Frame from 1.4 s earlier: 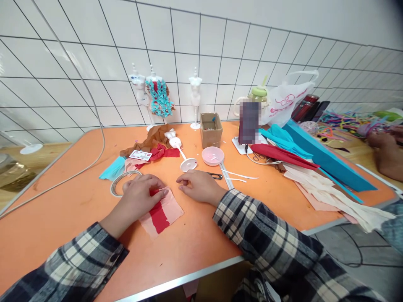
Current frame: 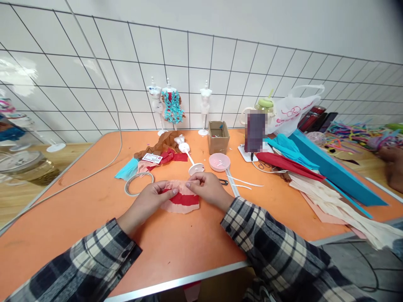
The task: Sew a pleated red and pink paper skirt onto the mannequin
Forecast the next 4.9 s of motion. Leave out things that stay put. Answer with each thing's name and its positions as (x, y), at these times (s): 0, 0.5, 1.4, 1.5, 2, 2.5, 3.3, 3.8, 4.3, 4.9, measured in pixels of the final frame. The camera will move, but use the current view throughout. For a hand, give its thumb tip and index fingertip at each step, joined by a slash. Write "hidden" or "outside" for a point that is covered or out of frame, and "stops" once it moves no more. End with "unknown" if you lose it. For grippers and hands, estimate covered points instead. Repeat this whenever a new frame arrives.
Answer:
pleated red and pink paper skirt: (181, 198) (179, 207) (182, 193) (182, 194) (184, 196) (186, 194) (176, 182) (180, 196) (175, 188) (182, 188)
left hand: (181, 188)/(180, 189) (186, 194)/(180, 180) (186, 203)/(183, 187) (186, 203)/(183, 186) (177, 186)/(178, 193) (177, 183)/(172, 180) (160, 181)/(162, 178) (168, 204)/(173, 191) (172, 196)/(166, 166) (173, 208)/(175, 197)
right hand: (186, 185)/(187, 186) (182, 191)/(180, 187) (188, 178)/(189, 180) (187, 180)/(187, 178) (188, 179)/(190, 183) (191, 175)/(193, 175) (193, 176)/(190, 172) (190, 196)/(184, 190) (189, 184)/(186, 185) (187, 203)/(185, 198)

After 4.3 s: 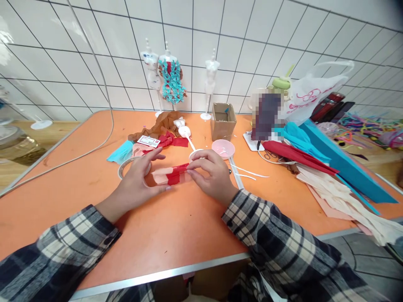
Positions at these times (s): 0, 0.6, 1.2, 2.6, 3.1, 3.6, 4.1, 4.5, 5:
pleated red and pink paper skirt: (173, 175) (181, 176) (182, 176) (182, 176) (182, 176) (181, 177) (181, 176) (183, 173) (182, 173)
left hand: (170, 183)/(163, 150) (171, 196)/(173, 184) (172, 191)/(168, 192) (179, 192)/(178, 191) (176, 190)/(174, 188) (170, 197)/(172, 183) (174, 199)/(179, 198) (169, 183)/(174, 184) (167, 181)/(171, 180)
right hand: (189, 171)/(185, 173) (186, 191)/(183, 186) (189, 185)/(190, 185) (190, 187)/(187, 187) (190, 188)/(190, 188) (190, 187)/(189, 183) (190, 183)/(190, 181) (236, 154)/(234, 155) (243, 170)/(242, 171)

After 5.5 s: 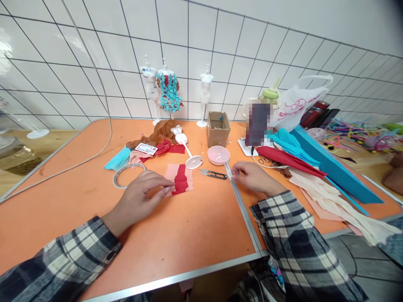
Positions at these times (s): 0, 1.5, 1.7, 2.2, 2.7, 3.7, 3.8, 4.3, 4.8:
left hand: (169, 189)/(174, 186) (176, 187)/(181, 183) (179, 188)/(183, 186) (179, 187)/(182, 185) (177, 185)/(179, 185) (180, 188)/(182, 183) (177, 185)/(179, 180) (180, 188)/(182, 190) (179, 187)/(180, 190)
right hand: (232, 178)/(232, 179) (235, 176)/(232, 172) (234, 177)/(232, 173) (183, 184)/(183, 182) (183, 186)/(181, 188) (184, 182)/(185, 185) (191, 172)/(191, 177) (182, 185)/(180, 187) (183, 187)/(176, 183)

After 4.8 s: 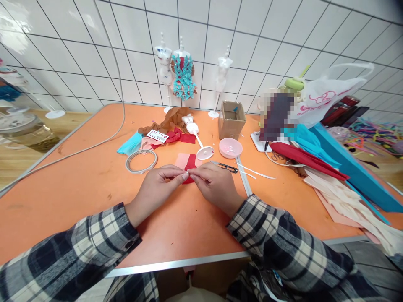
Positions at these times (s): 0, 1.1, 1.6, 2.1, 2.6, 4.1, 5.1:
left hand: (190, 176)/(191, 179) (188, 177)/(186, 182) (187, 176)/(188, 181) (185, 180)/(184, 187) (187, 182)/(186, 186) (184, 176)/(190, 182) (182, 171)/(188, 177)
right hand: (194, 176)/(186, 172) (192, 181)/(191, 182) (193, 176)/(188, 176) (190, 178)/(187, 180) (192, 179)/(191, 181) (239, 114)/(236, 111) (188, 168)/(183, 167)

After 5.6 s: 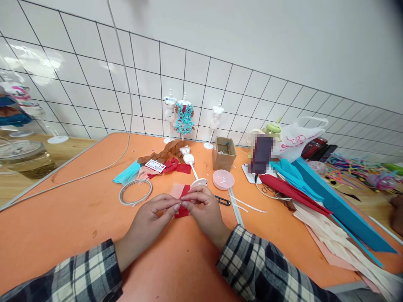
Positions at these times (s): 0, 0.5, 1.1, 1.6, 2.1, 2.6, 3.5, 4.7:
left hand: (180, 206)/(184, 209) (180, 207)/(187, 206) (175, 215)/(177, 213) (174, 217)/(172, 220) (172, 221)/(175, 226) (174, 221)/(176, 224) (174, 222)/(175, 227) (173, 219)/(176, 220)
right hand: (183, 202)/(180, 200) (185, 201)/(183, 201) (187, 200)/(186, 201) (182, 210)/(180, 213) (181, 214)/(179, 218) (180, 217)/(178, 219) (184, 219)/(183, 223) (183, 217)/(183, 222)

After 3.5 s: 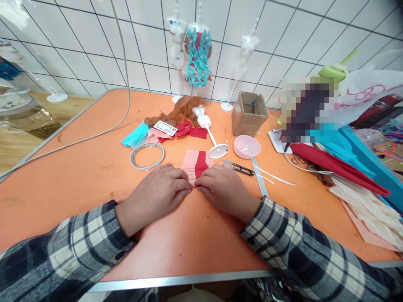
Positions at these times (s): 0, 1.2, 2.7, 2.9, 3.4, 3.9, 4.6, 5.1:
left hand: (189, 188)/(191, 193) (188, 186)/(191, 186) (189, 182)/(186, 185) (190, 181)/(184, 182) (187, 182)/(186, 175) (188, 179)/(188, 176) (188, 178)/(188, 162) (188, 181)/(192, 184)
right hand: (200, 186)/(198, 189) (199, 183)/(199, 188) (198, 180)/(201, 184) (197, 180)/(200, 183) (211, 181)/(212, 182) (208, 179)/(211, 180) (215, 177)/(217, 174) (212, 178)/(210, 178)

